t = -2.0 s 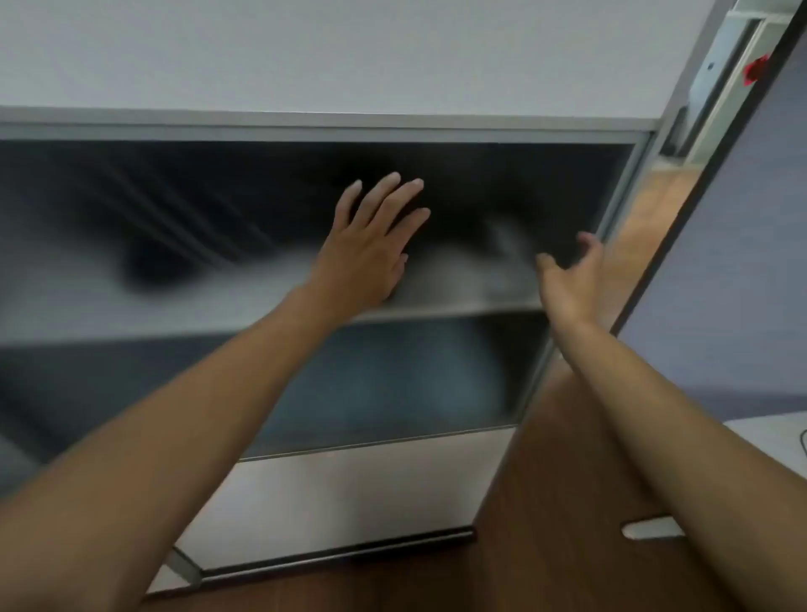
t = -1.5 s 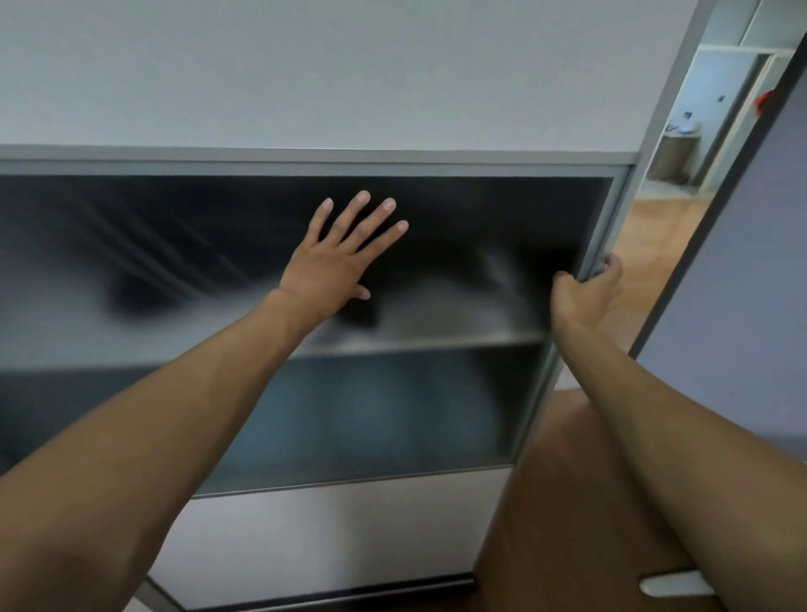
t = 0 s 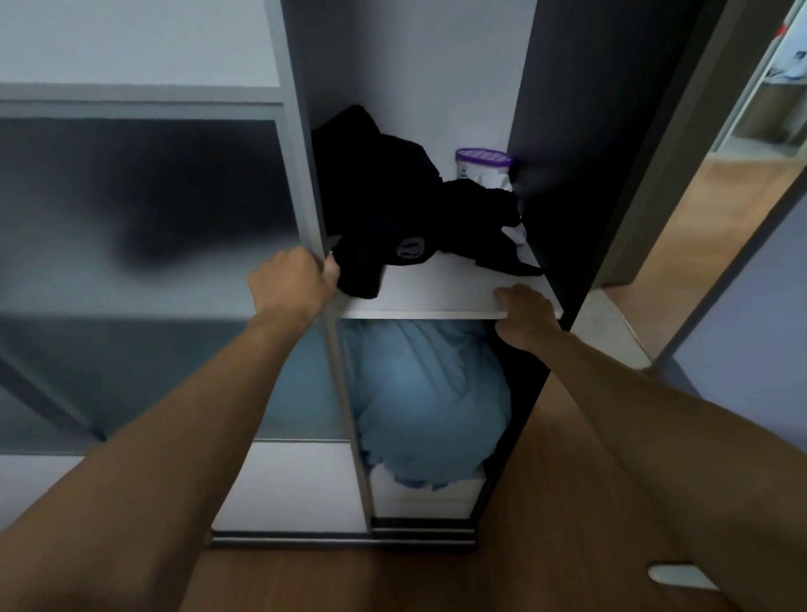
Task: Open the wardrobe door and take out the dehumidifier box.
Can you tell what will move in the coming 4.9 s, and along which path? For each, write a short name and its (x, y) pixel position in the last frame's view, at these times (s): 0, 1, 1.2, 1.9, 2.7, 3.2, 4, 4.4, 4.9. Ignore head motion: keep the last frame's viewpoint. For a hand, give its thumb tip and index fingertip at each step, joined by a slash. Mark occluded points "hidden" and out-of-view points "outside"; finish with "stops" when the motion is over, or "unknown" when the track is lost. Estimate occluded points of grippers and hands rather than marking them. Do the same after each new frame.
sliding wardrobe door with frosted glass: (151, 278) (119, 291) stops
dehumidifier box with purple lid: (483, 169) (483, 169) (483, 169) (479, 156) (480, 166) (484, 138) (475, 252) (358, 419) outside
left hand: (329, 257)/(312, 279) (394, 305)/(390, 311) (428, 254)/(432, 261) (462, 150)/(462, 153) (466, 154)/(467, 175) (464, 115)/(469, 125) (452, 238)/(454, 243) (328, 430)/(323, 417) outside
right hand: (501, 325)/(497, 297) (499, 323)/(495, 300) (497, 288)/(494, 299) (492, 154)/(502, 154) (495, 157)/(490, 172) (505, 119)/(499, 132) (500, 232)/(489, 243) (381, 375)/(369, 393) outside

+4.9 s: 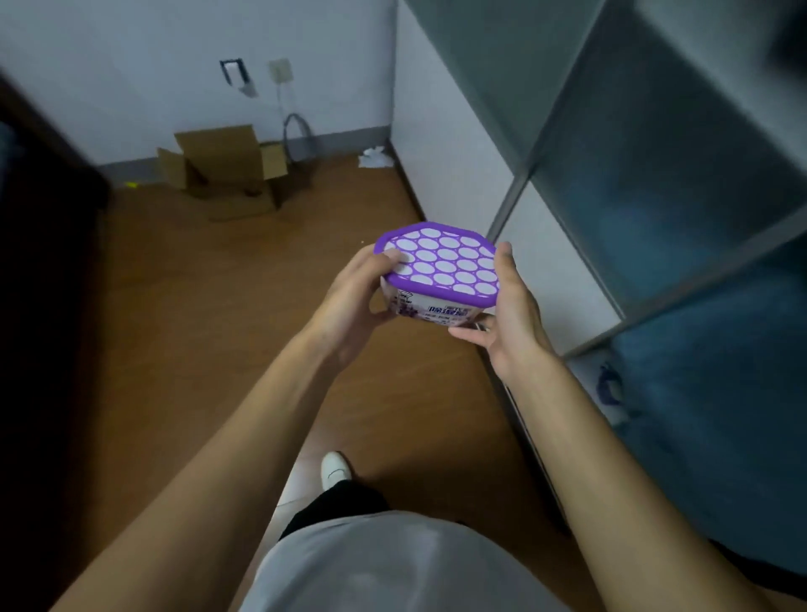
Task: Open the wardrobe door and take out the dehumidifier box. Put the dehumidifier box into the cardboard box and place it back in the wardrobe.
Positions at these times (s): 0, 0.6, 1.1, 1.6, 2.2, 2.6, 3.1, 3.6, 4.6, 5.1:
dehumidifier box with purple lid: (439, 271) (156, 116) (109, 19) outside (164, 76) (210, 147) (239, 189) (230, 183) stops
left hand: (404, 259)/(409, 253) (139, 127)/(155, 139) (91, 36)/(106, 56) (86, 10)/(98, 25) (146, 80)/(155, 83) (195, 146)/(201, 151) (228, 181)/(232, 189) (210, 148)/(211, 152) (157, 156)/(156, 153) (215, 216)/(206, 214)
right hand: (496, 244)/(472, 267) (220, 105)/(230, 134) (152, 16)/(169, 46) (141, 2)/(142, 9) (191, 80)/(191, 87) (221, 140)/(227, 151) (245, 180)/(250, 191) (225, 129)/(224, 135) (101, 75)/(105, 85) (142, 139)/(149, 139)

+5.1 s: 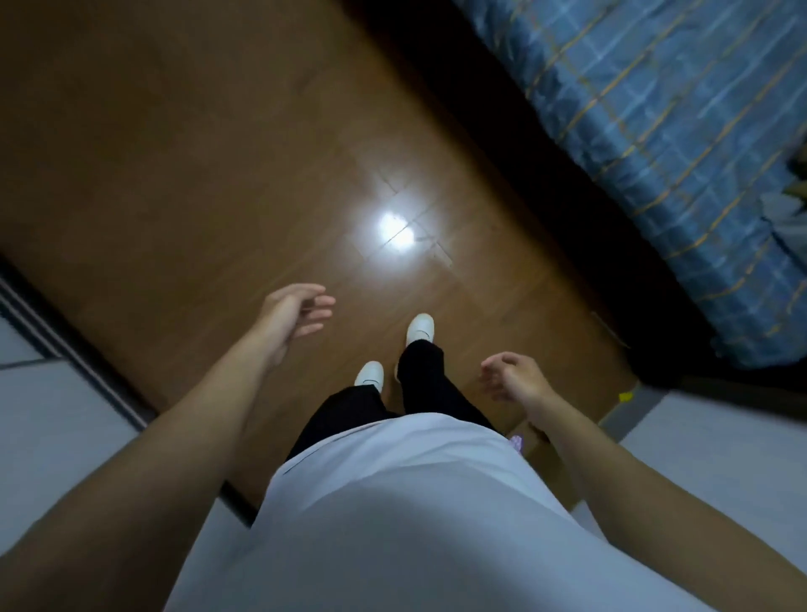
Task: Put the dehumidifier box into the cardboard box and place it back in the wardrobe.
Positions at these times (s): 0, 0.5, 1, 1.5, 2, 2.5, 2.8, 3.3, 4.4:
left hand: (312, 296)/(325, 294) (222, 256)/(234, 250) (153, 263)/(173, 264) outside outside outside outside outside outside
right hand: (493, 365)/(482, 370) (397, 202)/(389, 210) (218, 25)/(212, 34) outside/(236, 9) outside outside outside outside outside

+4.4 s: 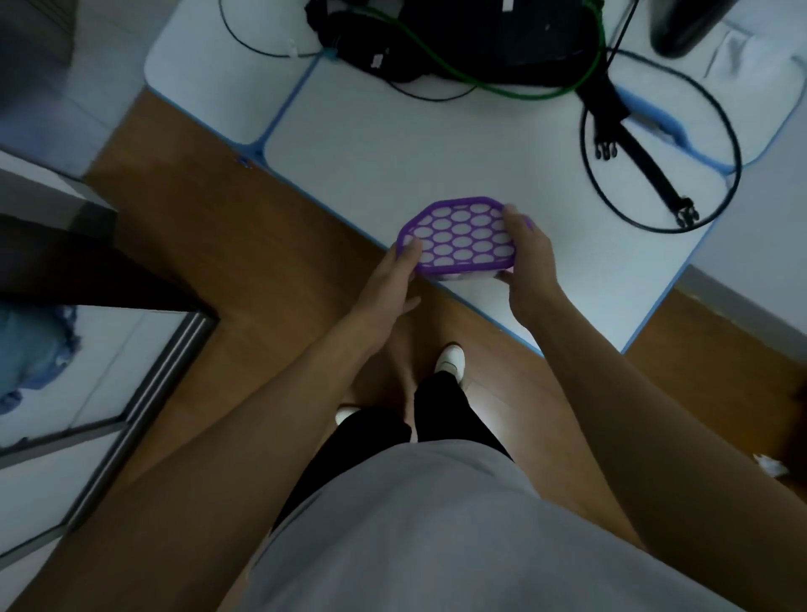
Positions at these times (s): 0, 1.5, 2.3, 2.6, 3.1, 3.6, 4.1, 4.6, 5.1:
dehumidifier box with purple lid: (459, 237) outside outside outside outside outside outside outside outside
left hand: (416, 237)/(421, 234) outside unknown
right hand: (503, 213)/(492, 218) outside outside outside unknown

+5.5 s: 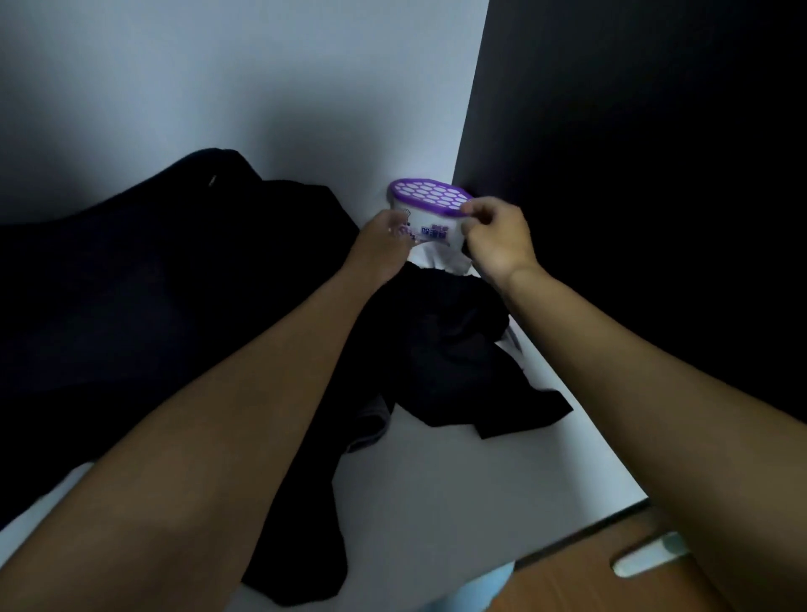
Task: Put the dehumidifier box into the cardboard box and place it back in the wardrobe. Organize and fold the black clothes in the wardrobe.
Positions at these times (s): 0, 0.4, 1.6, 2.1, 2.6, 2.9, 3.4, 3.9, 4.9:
black trousers: (82, 328) (82, 328) (82, 328) (82, 328) (82, 328) (82, 328) outside outside (136, 524)
left hand: (401, 240)/(407, 221) (368, 269)/(389, 247) outside outside outside outside outside outside outside
right hand: (467, 226)/(456, 216) (472, 260)/(452, 243) (173, 522)/(166, 513) outside outside outside outside outside outside/(233, 598)

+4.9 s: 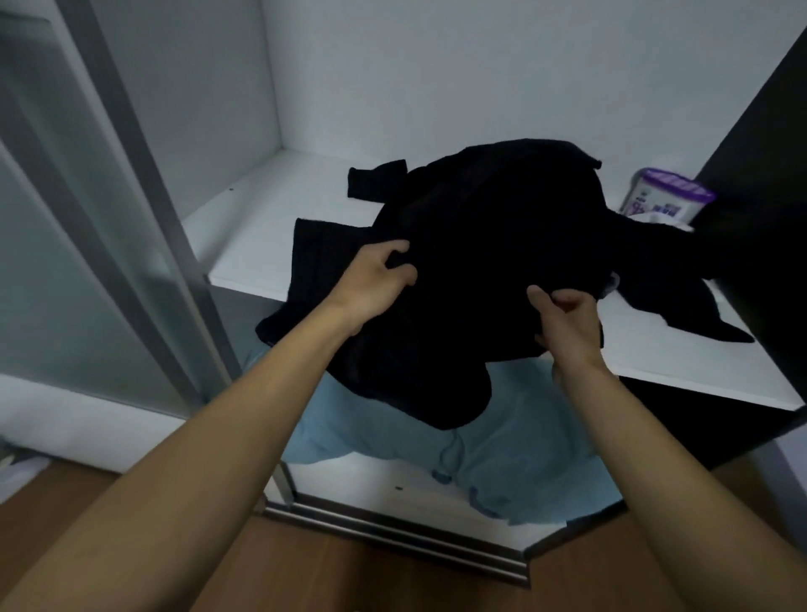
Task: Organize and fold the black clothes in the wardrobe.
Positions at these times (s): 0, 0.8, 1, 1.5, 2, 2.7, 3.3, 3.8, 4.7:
black trousers: (435, 303) (367, 381) (391, 376) (394, 488) (332, 500) (340, 440) (416, 458) (476, 499) (391, 516)
left hand: (414, 273)/(425, 247) (365, 494)/(421, 476) (359, 498)/(393, 486) (211, 492)/(229, 450) (236, 489)/(228, 512) (167, 548)/(114, 583) (178, 495)/(201, 472) outside/(340, 554) outside
right hand: (527, 287)/(539, 300) (432, 404)/(437, 356) (477, 421)/(470, 379) outside/(403, 602) outside (445, 569)/(408, 523) (431, 598)/(411, 573) outside outside

